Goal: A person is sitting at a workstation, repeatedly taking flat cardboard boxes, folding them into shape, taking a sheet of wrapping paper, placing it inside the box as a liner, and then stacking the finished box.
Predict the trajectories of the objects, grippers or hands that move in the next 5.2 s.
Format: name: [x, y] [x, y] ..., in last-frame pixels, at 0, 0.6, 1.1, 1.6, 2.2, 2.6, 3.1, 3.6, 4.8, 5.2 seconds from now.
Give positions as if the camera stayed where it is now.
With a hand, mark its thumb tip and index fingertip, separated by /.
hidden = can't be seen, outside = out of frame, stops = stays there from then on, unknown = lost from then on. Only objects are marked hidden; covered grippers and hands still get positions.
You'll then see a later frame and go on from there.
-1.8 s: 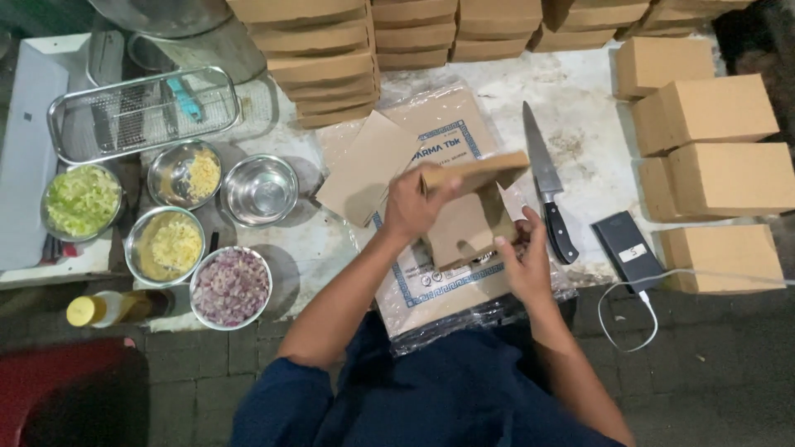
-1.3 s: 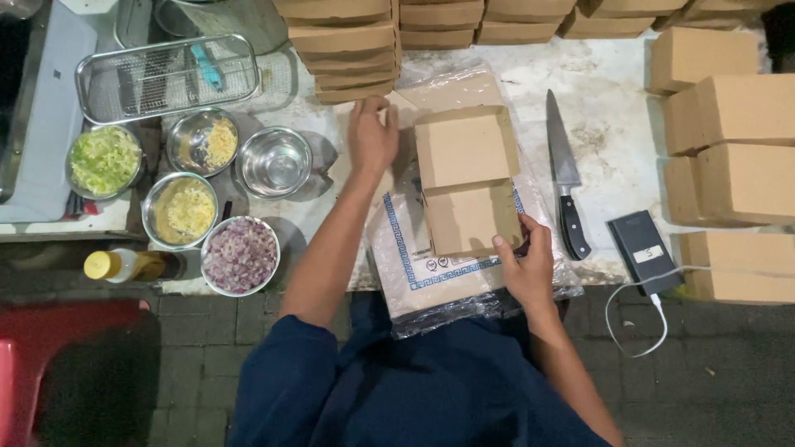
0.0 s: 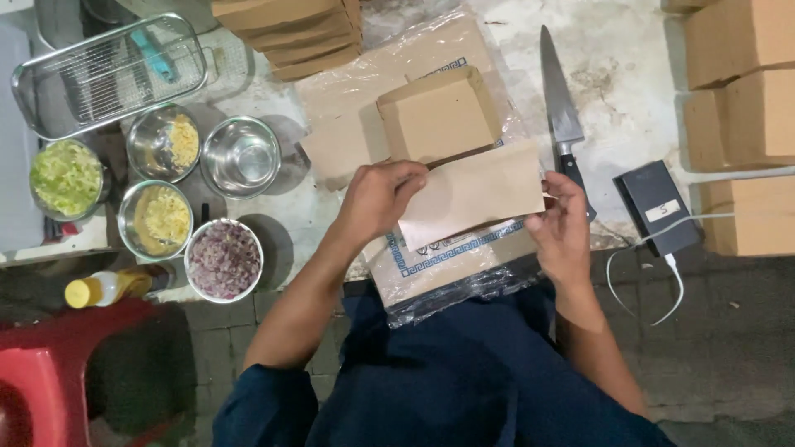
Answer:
brown cardboard food box: [445, 134] [441, 146] [447, 146] [440, 146] [451, 180] [444, 179] [438, 177] [438, 163] outside outside
small brown paper liner: [471, 192] [453, 193] [450, 193] [451, 192] hidden hidden hidden hidden hidden hidden
left hand: [422, 179]/[429, 172] [429, 179]/[431, 176] [432, 265]/[417, 228] [402, 166]/[383, 148] [396, 191]/[424, 181] [422, 232]/[430, 207] [430, 229]/[427, 206] [412, 208]/[395, 177] [394, 195]/[380, 164] [402, 198]/[396, 169]
right hand: [529, 215]/[554, 173] [484, 193]/[491, 177] [475, 206]/[493, 193] [484, 232]/[526, 165] [488, 222]/[532, 170] [489, 219]/[525, 165] [475, 225]/[488, 185] [476, 208]/[496, 176] outside outside

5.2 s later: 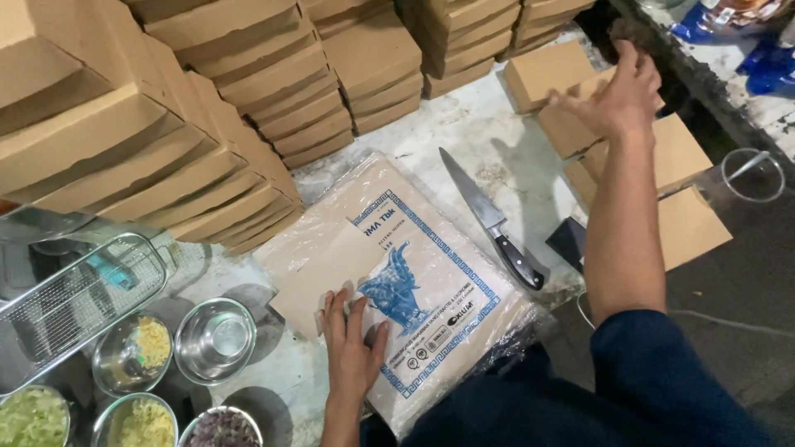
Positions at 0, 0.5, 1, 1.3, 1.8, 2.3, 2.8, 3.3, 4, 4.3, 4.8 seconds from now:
brown cardboard food box: [599, 102] [604, 108] [424, 239] [418, 270] [419, 272] [407, 258] [405, 258] [383, 234] [403, 260] stops
small brown paper liner: [320, 276] [320, 276] [320, 276] [320, 276] [320, 276] [314, 274] [312, 302] [400, 292] [429, 292] [429, 293] [423, 294]
left hand: [382, 323]/[368, 299] [397, 331]/[383, 306] [441, 326]/[423, 284] [412, 307]/[403, 286] [380, 257]/[370, 236] [305, 248]/[305, 240] [287, 306]/[278, 301] [348, 306]/[343, 301] [385, 300]/[380, 308] [407, 297]/[389, 288] [435, 346]/[408, 331]
right hand: [553, 95]/[620, 44] [575, 146]/[630, 79] [435, 299]/[439, 210] [440, 327]/[451, 253] [453, 296]/[461, 257] [454, 298]/[463, 261] [453, 299]/[462, 261] [455, 304]/[466, 262] [459, 300]/[463, 283] [456, 309]/[462, 295] [439, 292]/[444, 268]

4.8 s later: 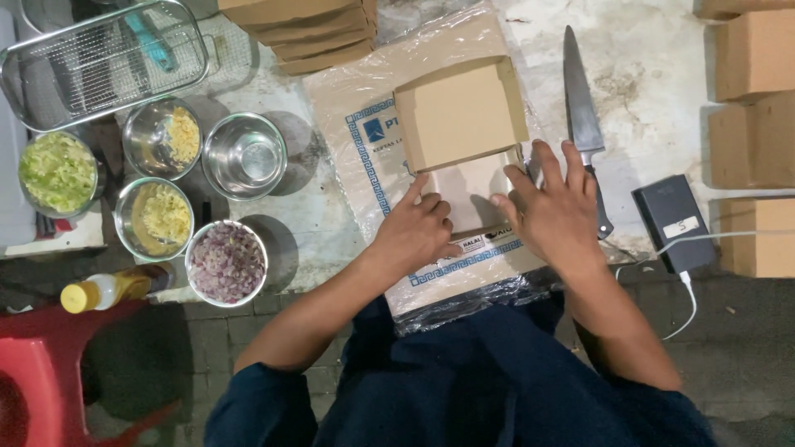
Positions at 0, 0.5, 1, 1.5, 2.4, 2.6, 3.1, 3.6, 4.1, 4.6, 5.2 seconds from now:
brown cardboard food box: [466, 149] [466, 147] [460, 149] [472, 152] [482, 197] [475, 197] [470, 198] outside outside outside hidden
left hand: [461, 252]/[439, 227] [459, 253]/[443, 219] [449, 246]/[436, 225] [387, 159]/[371, 131] [425, 214]/[442, 208] [423, 228]/[441, 210] [446, 244]/[440, 210] [448, 214]/[429, 170] [444, 210]/[443, 191] [447, 211]/[446, 194] [467, 239]/[457, 201]
right hand: [493, 199]/[509, 176] [488, 201]/[504, 174] [494, 217]/[510, 203] [490, 256]/[531, 177] [513, 221]/[578, 181] [529, 236]/[568, 184] [500, 223]/[530, 185] outside outside outside [597, 229]/[614, 215]

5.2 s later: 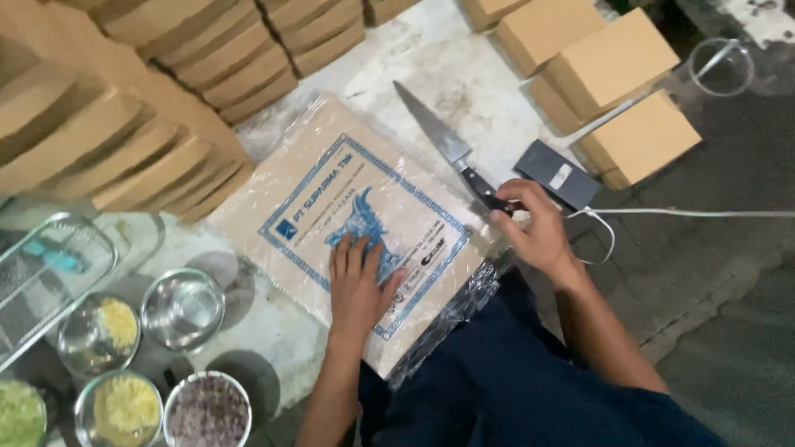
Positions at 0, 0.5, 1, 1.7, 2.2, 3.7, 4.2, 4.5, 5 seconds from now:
large brown wrapping paper sheet: hidden hidden [427, 319] [428, 313] [430, 312] hidden outside outside [474, 246]
left hand: [406, 272]/[381, 246] [446, 316]/[436, 312] [422, 303]/[419, 288] [428, 337]/[417, 324] [424, 337]/[412, 323] [466, 408]/[443, 364] [651, 432]/[655, 342] outside/[685, 398] [355, 292]/[352, 301]
right hand: [493, 211]/[499, 195] [501, 289]/[491, 285] [440, 307]/[438, 305] [443, 310]/[437, 302] [445, 308]/[445, 303] unknown

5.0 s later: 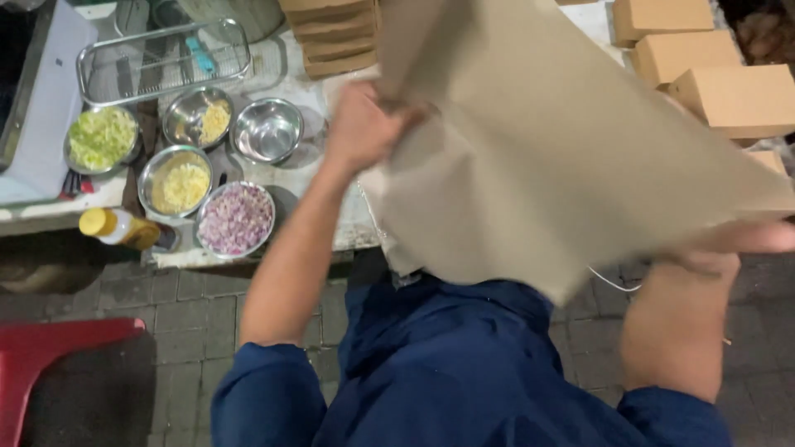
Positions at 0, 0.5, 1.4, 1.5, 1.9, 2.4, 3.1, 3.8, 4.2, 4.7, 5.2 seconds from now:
large brown wrapping paper sheet: [534, 155] [480, 98] [452, 121] [448, 120] [444, 123] [446, 128] [451, 137] [448, 135] [448, 132] [446, 135] [449, 123]
left hand: [427, 109]/[420, 119] [363, 44]/[380, 32] [380, 150]/[371, 158] [375, 148]/[368, 159] [372, 155]/[367, 168] [375, 159]/[366, 171] [444, 149]/[440, 109] [439, 139]/[430, 100] [441, 138]/[427, 98] [439, 140]/[424, 98] [440, 147]/[423, 96]
right hand: [740, 224]/[698, 167] [630, 114]/[629, 74] [510, 149]/[524, 140] [510, 145]/[532, 124] [502, 148]/[520, 134] [513, 149]/[518, 138] [511, 160]/[513, 146] [514, 164]/[528, 149] [516, 155]/[527, 145] [518, 154]/[525, 145] [438, 168]/[448, 140]

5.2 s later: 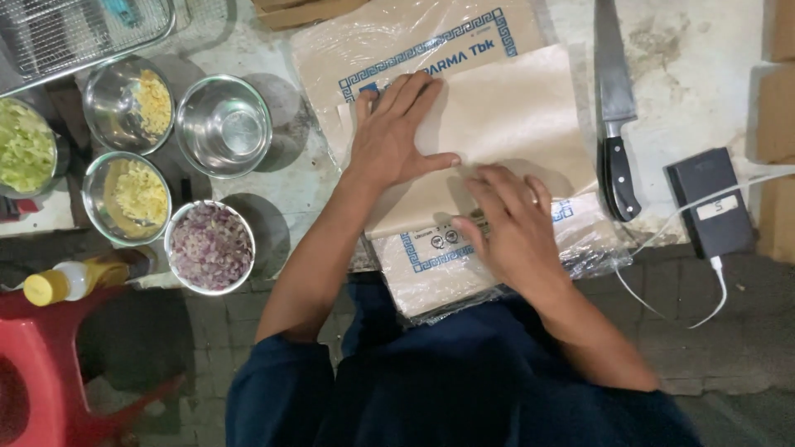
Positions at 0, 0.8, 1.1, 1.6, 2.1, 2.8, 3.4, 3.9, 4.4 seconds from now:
large brown wrapping paper sheet: [473, 140] [470, 141] [469, 135] [468, 144] [462, 153] [455, 155] [424, 139] [436, 144] [437, 138]
black-handled chef's knife: [616, 104] [616, 104] [616, 104] [616, 104] [616, 104] [616, 104] [616, 104] [626, 117] [610, 250]
left hand: [459, 163]/[437, 82] [453, 203]/[449, 100] [450, 201]/[451, 140] [443, 233]/[442, 145] [393, 241]/[383, 164] [394, 250]/[376, 170] [433, 277]/[379, 215] [433, 237]/[425, 175] [469, 251]/[481, 184]
right hand: [454, 220]/[470, 178] [525, 210]/[537, 166] [462, 205]/[473, 163] [491, 207]/[508, 165] [563, 203]/[568, 159] [466, 258]/[470, 208] [513, 244]/[533, 191] [618, 187]/[654, 145] [623, 331]/[639, 299]

